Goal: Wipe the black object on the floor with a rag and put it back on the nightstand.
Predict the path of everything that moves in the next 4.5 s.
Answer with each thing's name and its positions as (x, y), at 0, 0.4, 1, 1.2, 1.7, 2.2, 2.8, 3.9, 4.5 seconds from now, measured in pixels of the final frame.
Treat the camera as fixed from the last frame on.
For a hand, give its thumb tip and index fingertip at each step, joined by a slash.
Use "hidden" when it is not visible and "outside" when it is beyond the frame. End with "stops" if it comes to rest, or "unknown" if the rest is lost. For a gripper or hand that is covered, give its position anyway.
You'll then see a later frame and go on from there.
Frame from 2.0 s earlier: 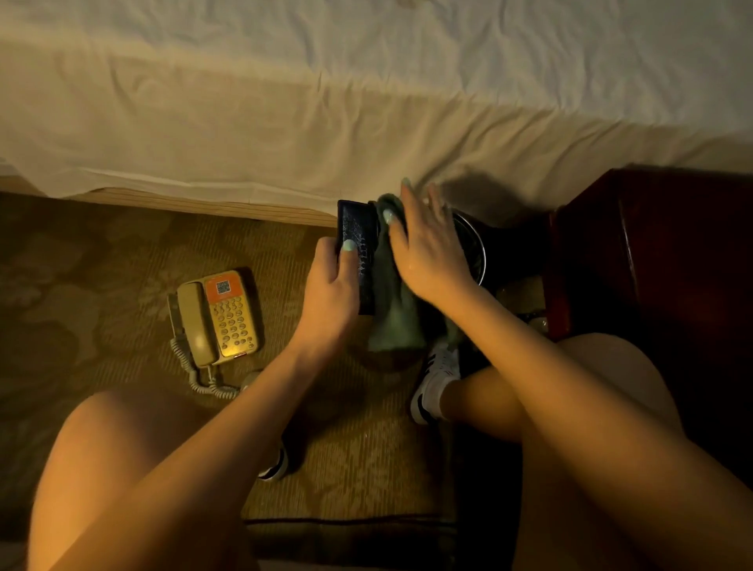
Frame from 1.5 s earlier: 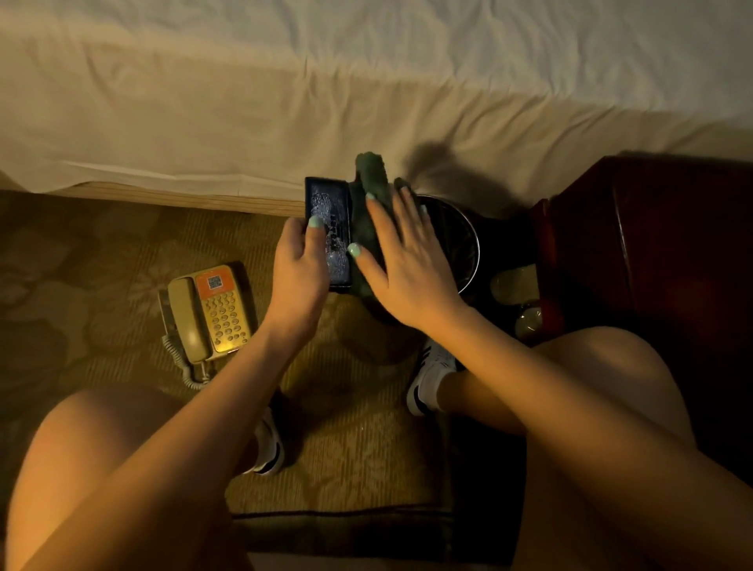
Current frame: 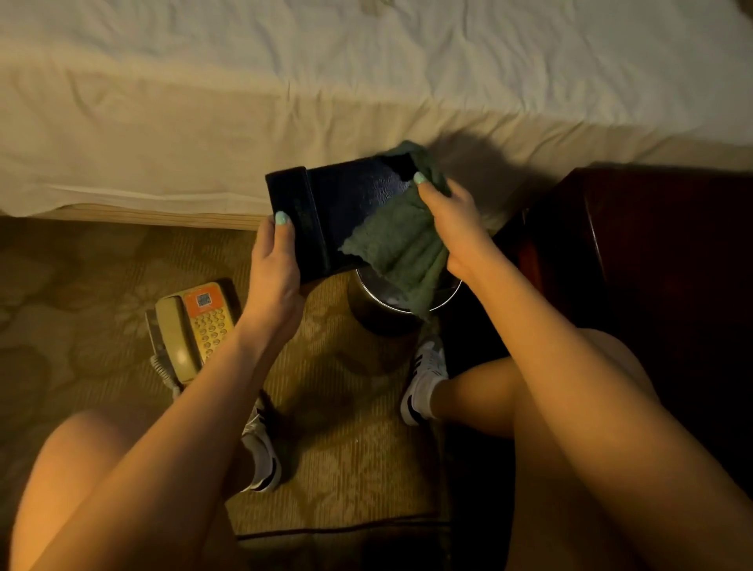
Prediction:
black leather notepad holder: (347, 212) (349, 239) (351, 219) (347, 233) (340, 250) (345, 267) (358, 317) (347, 270) (279, 230)
green rag: (404, 235) (398, 230) (414, 264) (411, 246) (424, 191) (364, 256) (320, 224) (361, 208) (313, 243)
left hand: (290, 213)/(307, 206) (318, 200)/(316, 210) (294, 189)/(303, 177) (272, 185)/(289, 171) (266, 191)/(306, 185) (289, 199)/(327, 199) (304, 233)/(327, 225) (287, 221)/(305, 215) (199, 221)/(221, 213)
right hand: (414, 179)/(407, 181) (399, 205)/(394, 188) (416, 212)/(405, 213) (393, 216)/(394, 222) (417, 194)/(429, 169) (359, 226)/(358, 212) (328, 230)/(323, 198) (361, 190)/(370, 155) (309, 282)/(307, 243)

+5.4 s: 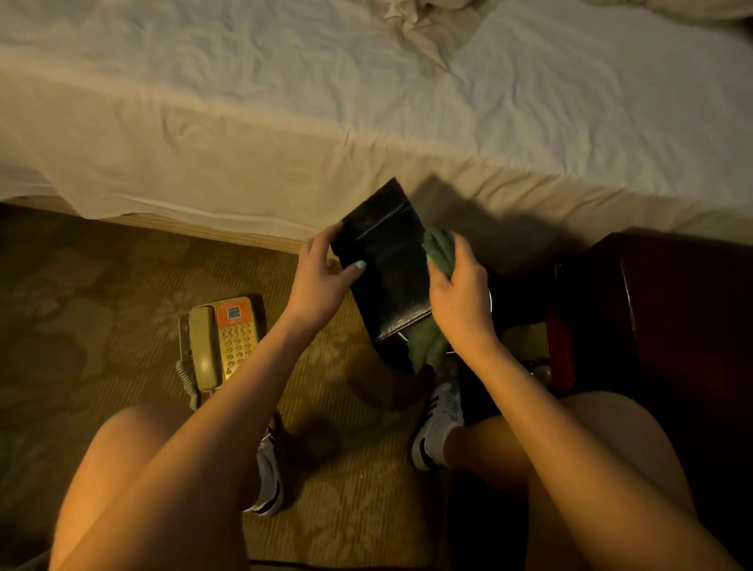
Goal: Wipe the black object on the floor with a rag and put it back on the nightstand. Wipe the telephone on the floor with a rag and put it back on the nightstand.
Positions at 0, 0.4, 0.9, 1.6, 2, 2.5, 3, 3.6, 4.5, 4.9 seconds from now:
black leather notepad holder: (389, 261) (409, 237) (475, 201) outside outside outside outside outside hidden hidden
green rag: (432, 294) (432, 277) (448, 225) outside outside outside outside outside (367, 350) (265, 351)
left hand: (360, 260)/(341, 218) (359, 257)/(370, 237) (393, 240)/(399, 217) (712, 257)/(729, 239) outside outside outside outside (239, 304)/(220, 268) (157, 367)/(147, 362)
right hand: (431, 256)/(436, 229) (432, 248)/(447, 213) (420, 295)/(400, 266) outside outside outside outside outside (346, 309)/(353, 281) (253, 321)/(259, 316)

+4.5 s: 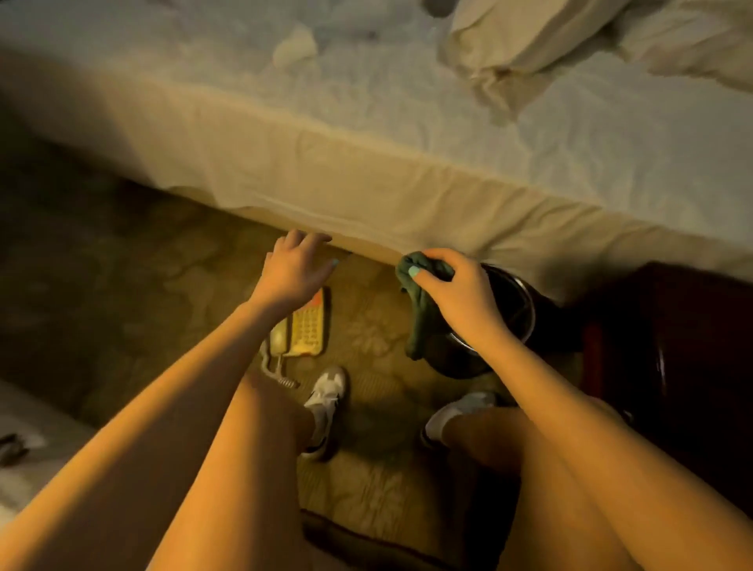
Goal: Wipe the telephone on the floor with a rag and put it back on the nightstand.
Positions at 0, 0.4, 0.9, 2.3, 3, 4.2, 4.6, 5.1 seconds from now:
green rag: (420, 300) (334, 319) (331, 338) (411, 232) (620, 322) (485, 443) (519, 362) (471, 490)
beige corded telephone: (299, 323) (299, 323) (293, 318) (357, 226) (457, 388) (446, 430) (459, 419) (455, 420)
left hand: (335, 263)/(325, 239) (254, 318)/(245, 315) (263, 326)/(254, 331) (304, 210)/(320, 229) (386, 338)/(394, 367) (393, 372)/(389, 378) (400, 377)/(398, 383) (391, 374)/(393, 380)
right hand: (411, 267)/(417, 252) (329, 294)/(333, 292) (326, 324)/(328, 321) (410, 214)/(414, 213) (633, 298)/(659, 287) (459, 426)/(466, 420) (517, 348)/(520, 347) (447, 469)/(447, 453)

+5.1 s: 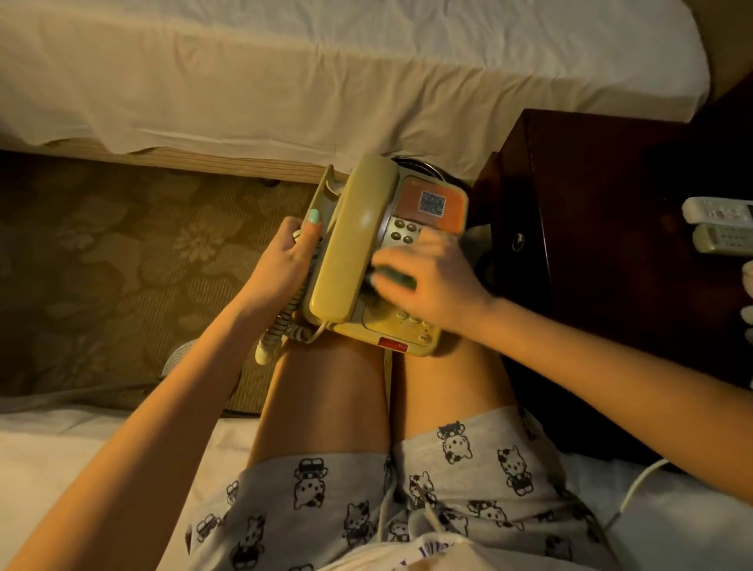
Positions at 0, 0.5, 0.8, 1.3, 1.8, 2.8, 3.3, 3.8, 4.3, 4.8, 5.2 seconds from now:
green rag: (394, 279) (401, 292) (400, 330) (442, 237) (390, 289) (409, 312) (407, 225) (398, 200) (406, 214) (333, 180) (341, 278)
beige corded telephone: (382, 254) (387, 252) (386, 244) (385, 244) (388, 232) (382, 236) (375, 234) (372, 241) (380, 243) (381, 257) (384, 234)
left hand: (314, 213)/(322, 230) (319, 217)/(319, 235) (317, 217)/(316, 241) (318, 219)/(314, 241) (319, 203)/(315, 227) (311, 210)/(314, 228) (306, 215)/(307, 230) (304, 214)/(309, 239) (309, 215)/(311, 240) (299, 219)/(316, 234) (306, 221)/(327, 236)
right hand: (372, 266)/(372, 260) (379, 277)/(389, 276) (386, 320)/(395, 319) (460, 175)/(465, 153) (370, 296)/(390, 256) (405, 303)/(414, 291) (413, 200)/(425, 192) (384, 206)/(392, 201) (410, 176)/(402, 172) (324, 183)/(324, 188) (330, 305)/(324, 296)

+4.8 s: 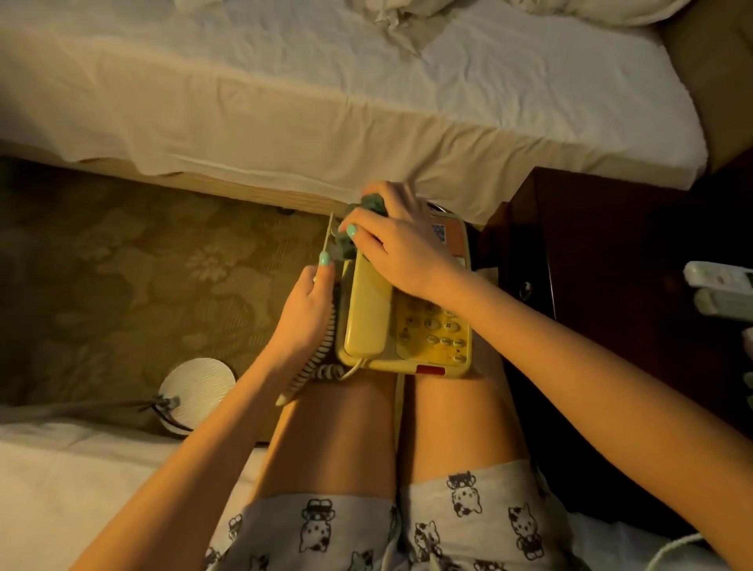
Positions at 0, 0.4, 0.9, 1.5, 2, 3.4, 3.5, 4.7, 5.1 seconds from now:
green rag: (358, 221) (358, 315) (374, 229) (412, 242) (388, 373) (422, 246) (419, 239) (490, 188) (406, 138)
beige corded telephone: (398, 297) (402, 275) (393, 295) (396, 286) (400, 279) (393, 278) (390, 273) hidden (435, 209)
left hand: (324, 256)/(337, 270) (330, 258)/(347, 273) (324, 256)/(340, 272) (323, 253)/(336, 273) (326, 258)/(337, 280) (312, 258)/(329, 276) (309, 256)/(330, 279) (490, 197)/(506, 147) (402, 96)/(381, 83)
right hand: (353, 226)/(350, 229) (349, 342)/(343, 332) (355, 231)/(358, 223) (415, 263)/(410, 245) (391, 390)/(379, 379) (441, 229)/(441, 191) (463, 220)/(477, 190) unknown

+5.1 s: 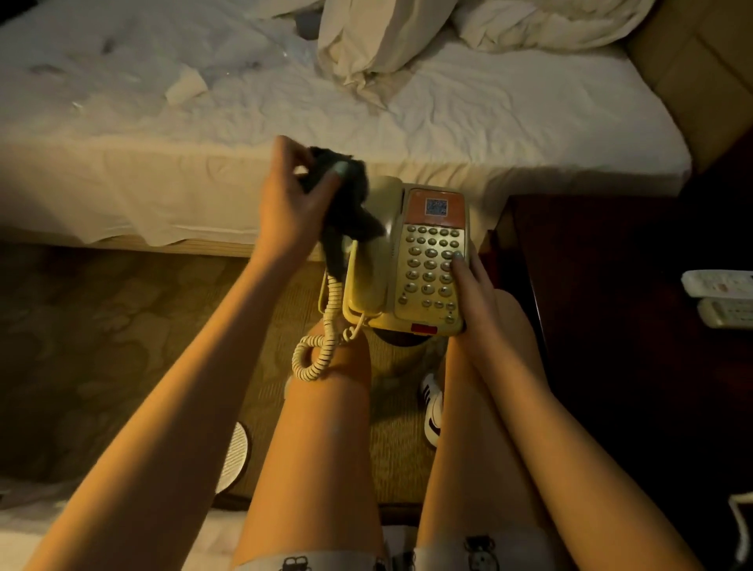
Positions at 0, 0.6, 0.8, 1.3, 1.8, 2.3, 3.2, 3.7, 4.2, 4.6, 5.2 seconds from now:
green rag: (340, 206) (337, 239) (339, 243) (341, 272) (337, 310) (301, 374) (299, 445) (326, 419) (317, 358) (328, 402) (298, 410)
beige corded telephone: (400, 257) (404, 274) (404, 276) (405, 278) (399, 290) (380, 333) (379, 342) (387, 342) (391, 334) (388, 333) (395, 317)
left hand: (337, 168)/(315, 159) (342, 190)/(336, 187) (347, 191)/(339, 200) (358, 261)/(353, 258) (342, 301)/(346, 301) (307, 360)/(312, 356) (311, 446)/(299, 428) (332, 406)/(315, 398) (320, 328)/(306, 324) (323, 379)/(312, 380) (301, 383)/(285, 371)
right hand: (456, 261)/(459, 242) (458, 277)/(453, 255) (456, 277)/(452, 258) (449, 278)/(441, 263) (443, 284)/(435, 272) (420, 314)/(414, 295) (423, 329)/(419, 312) (430, 333)/(426, 311) (435, 326)/(429, 307) (430, 320)/(424, 307) (440, 313)/(429, 307)

